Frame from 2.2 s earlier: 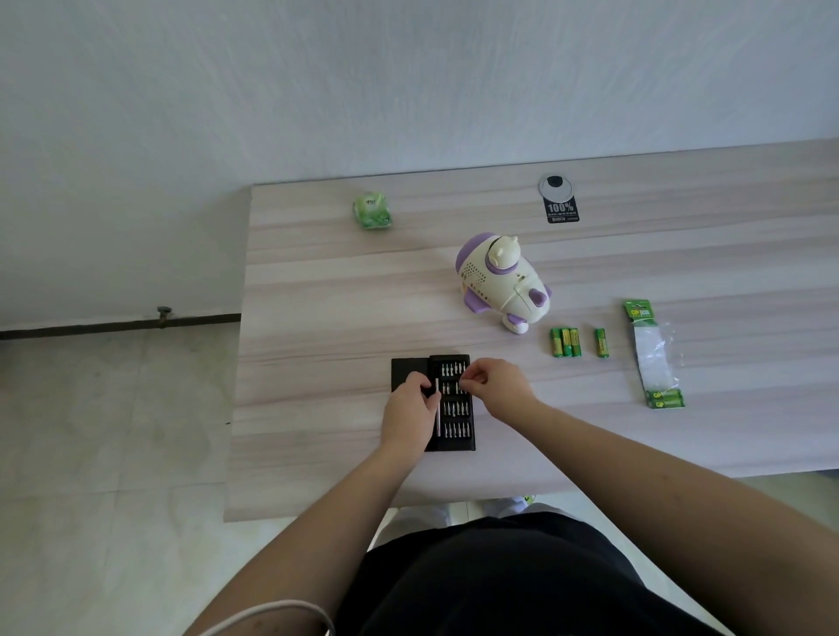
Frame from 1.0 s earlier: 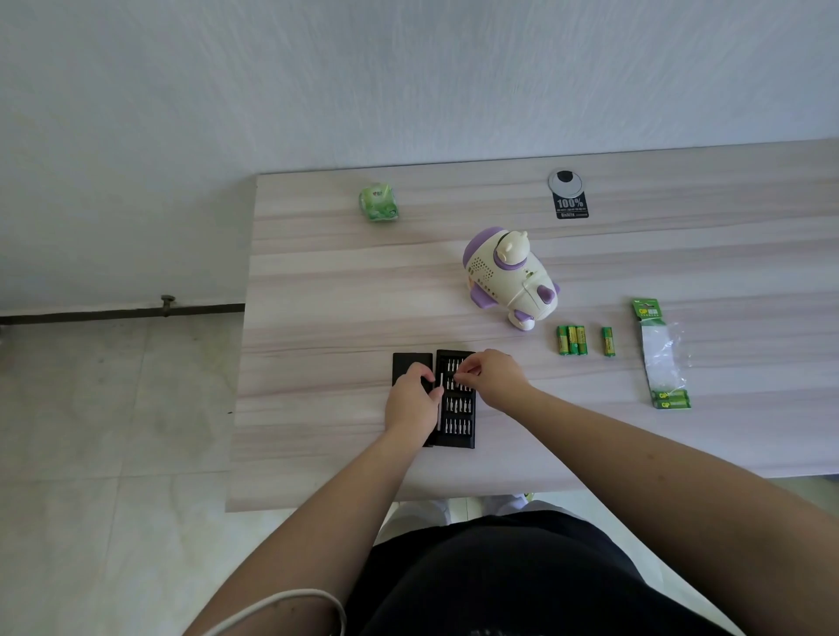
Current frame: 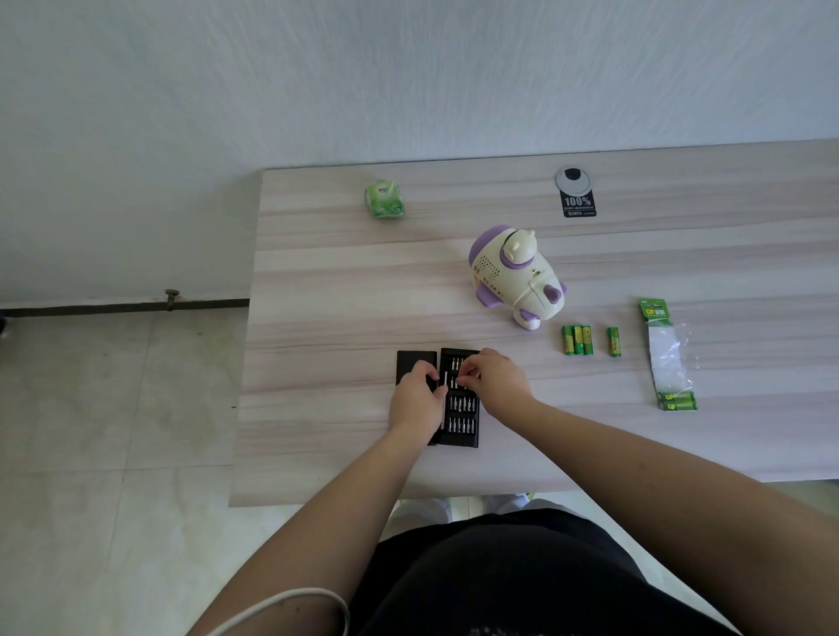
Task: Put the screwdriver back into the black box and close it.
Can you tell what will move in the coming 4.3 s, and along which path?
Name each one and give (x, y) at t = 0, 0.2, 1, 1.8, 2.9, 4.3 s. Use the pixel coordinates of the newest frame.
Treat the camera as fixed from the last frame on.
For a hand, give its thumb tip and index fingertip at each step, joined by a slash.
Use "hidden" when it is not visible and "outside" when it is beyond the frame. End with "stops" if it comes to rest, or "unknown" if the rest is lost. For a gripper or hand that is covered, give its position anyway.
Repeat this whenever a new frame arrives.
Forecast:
right hand: (460, 376)/(461, 377) (460, 377)/(461, 377) (487, 417)/(468, 389) (472, 415)/(468, 387) (475, 424)/(466, 386) (464, 375)/(465, 375)

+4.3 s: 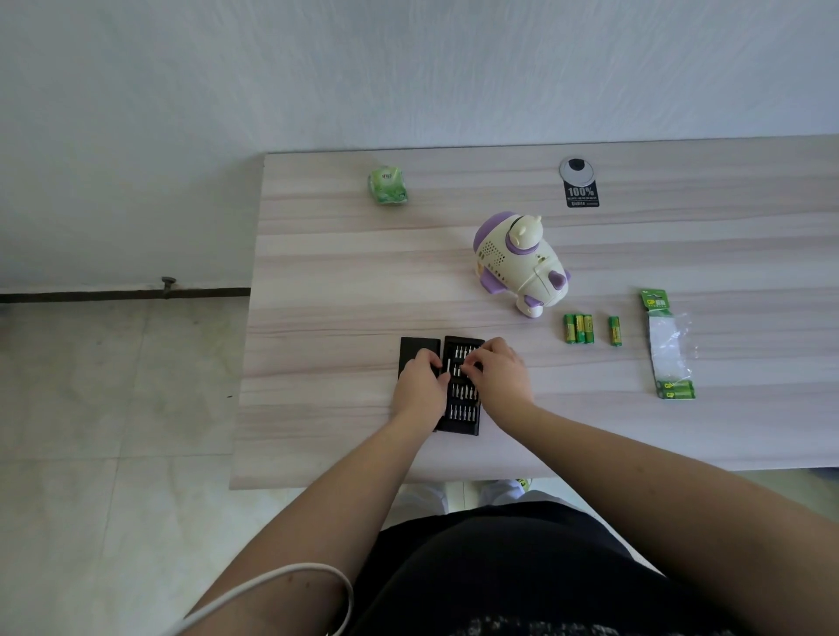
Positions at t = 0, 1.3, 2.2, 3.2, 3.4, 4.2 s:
left hand: (443, 371)/(435, 366) (460, 401)/(459, 379) (461, 409)/(446, 374) (464, 401)/(448, 367) stops
right hand: (466, 362)/(467, 362) (467, 373)/(467, 370) (490, 409)/(470, 368) (490, 406)/(472, 361) (495, 380)/(494, 347) (467, 372)/(474, 334)

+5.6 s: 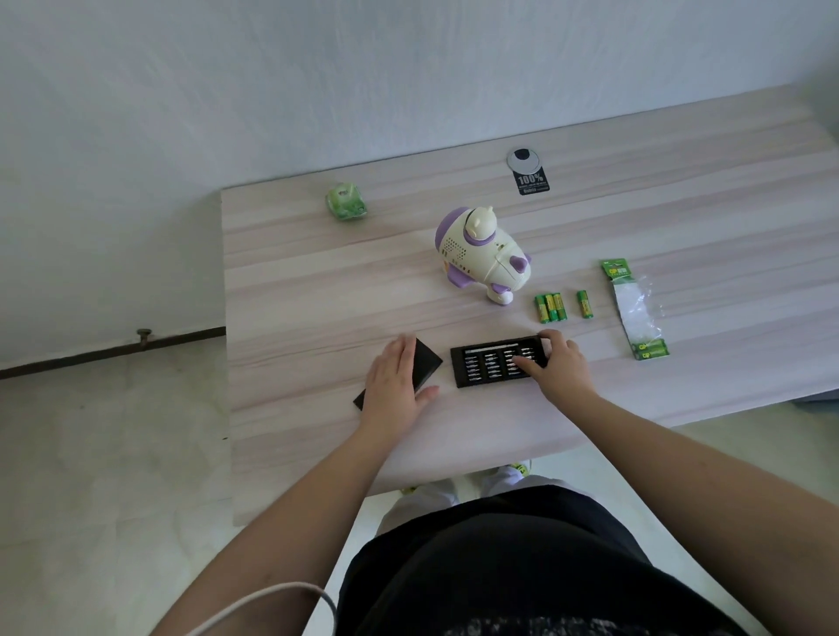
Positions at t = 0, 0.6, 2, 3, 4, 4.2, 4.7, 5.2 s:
black box sleeve: (404, 374) (420, 388) (426, 379) (448, 372) (434, 383) (435, 380) (448, 375) (448, 373)
left hand: (433, 385)/(410, 337) (440, 402)/(426, 359) (453, 390)/(445, 348) (442, 354)/(417, 330) (387, 379)/(398, 383) (386, 378)/(399, 381) (405, 372)/(416, 375) (410, 374)/(412, 373)
right hand: (514, 358)/(539, 338) (513, 350)/(537, 332) (536, 336)/(536, 338) (554, 345)/(536, 342) (551, 366)/(526, 348) (553, 368)/(525, 351) (548, 366)/(519, 346) (551, 365)/(519, 347)

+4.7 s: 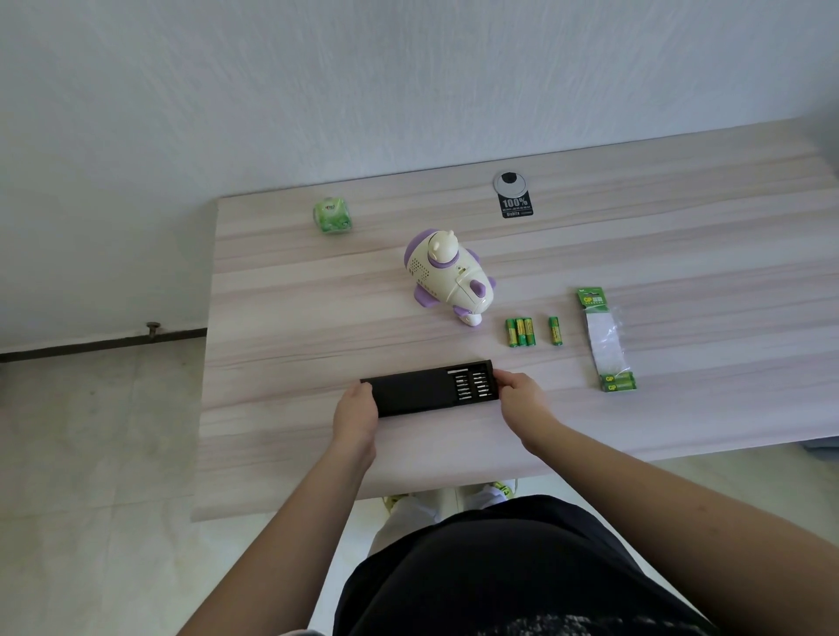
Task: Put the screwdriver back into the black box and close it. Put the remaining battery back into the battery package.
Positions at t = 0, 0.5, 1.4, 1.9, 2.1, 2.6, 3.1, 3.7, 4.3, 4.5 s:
black screwdriver bit tray: (469, 384) (472, 382) (480, 380) (489, 382) (490, 383) hidden hidden hidden hidden hidden
black box sleeve: (408, 392) (410, 390) (423, 388) (439, 389) (443, 388) (451, 390) (467, 390) (483, 392) (475, 394) (464, 386)
left hand: (365, 386)/(376, 389) (371, 388)/(376, 387) (387, 390)/(390, 384) (407, 388)/(405, 379) (414, 387)/(412, 378) (425, 388)/(407, 377) (433, 399)/(426, 385) (455, 409)/(445, 407) (472, 403)/(463, 400) (465, 397)/(455, 395)
right hand: (509, 391)/(484, 369) (511, 390)/(483, 370) (514, 392)/(487, 367) (511, 395)/(488, 372) (511, 400)/(484, 375) (497, 401)/(481, 383) (497, 380)/(509, 361) (513, 373)/(515, 360) (526, 364)/(531, 357) (538, 380)/(537, 375)

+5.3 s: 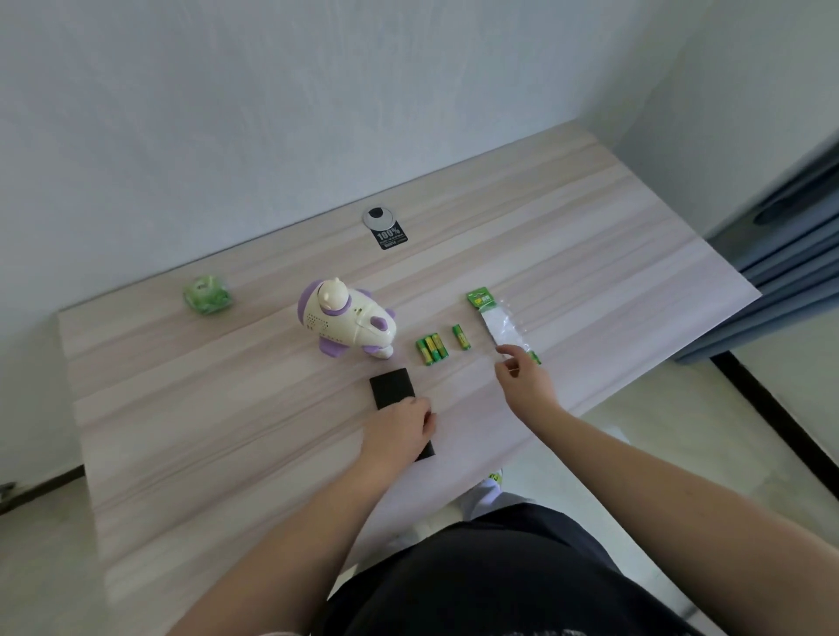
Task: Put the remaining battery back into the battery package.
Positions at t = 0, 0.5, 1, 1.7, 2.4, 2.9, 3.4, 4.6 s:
green and clear battery package: (502, 327) (502, 327) (510, 321) (507, 309) (461, 341) (441, 371) (452, 363) (452, 360)
green AA battery: (461, 337) (461, 337) (461, 337) (461, 337) (461, 337) (461, 333) (471, 356) (453, 375)
left hand: (434, 411)/(422, 417) (509, 356)/(504, 362) (526, 315)/(515, 336) (520, 306)/(500, 324) (450, 342)/(450, 350) (430, 371)/(438, 382) (439, 362)/(449, 373) (434, 370)/(448, 368)
right hand: (501, 362)/(498, 349) (538, 337)/(528, 325) (539, 346)/(517, 327) (546, 347)/(513, 318) (508, 319)/(490, 318) (459, 334)/(464, 326) (471, 359)/(471, 346) (451, 373)/(447, 369)

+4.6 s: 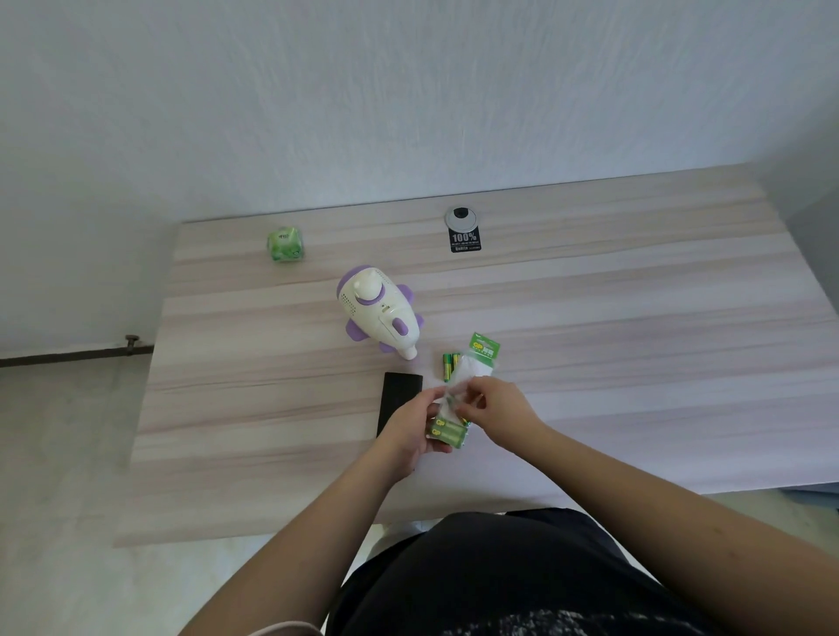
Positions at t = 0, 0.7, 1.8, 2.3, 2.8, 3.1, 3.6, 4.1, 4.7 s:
green and clear battery package: (463, 389) (456, 385) (461, 385) (438, 392) (416, 401) (421, 395) (444, 387) (440, 383) (440, 379)
green AA battery: (455, 405) (446, 416) (451, 417) (430, 430) (407, 435) (413, 431) (438, 422) stops
green AA battery: (466, 367) (466, 367) (466, 367) (466, 367) (466, 365) (482, 372) (470, 398) (463, 387) (443, 401)
left hand: (438, 392)/(455, 395) (436, 401)/(451, 393) (445, 398)/(452, 390) (426, 409)/(428, 397) (396, 406)/(409, 400) (397, 404)/(417, 401) (422, 403)/(437, 404) stops
right hand: (453, 402)/(454, 396) (447, 405)/(445, 409) (458, 415)/(459, 411) (470, 381)/(468, 382) (465, 363)/(470, 354) (484, 380)/(488, 365) (468, 399)/(470, 387) (466, 385)/(474, 374) (453, 405)/(445, 395)

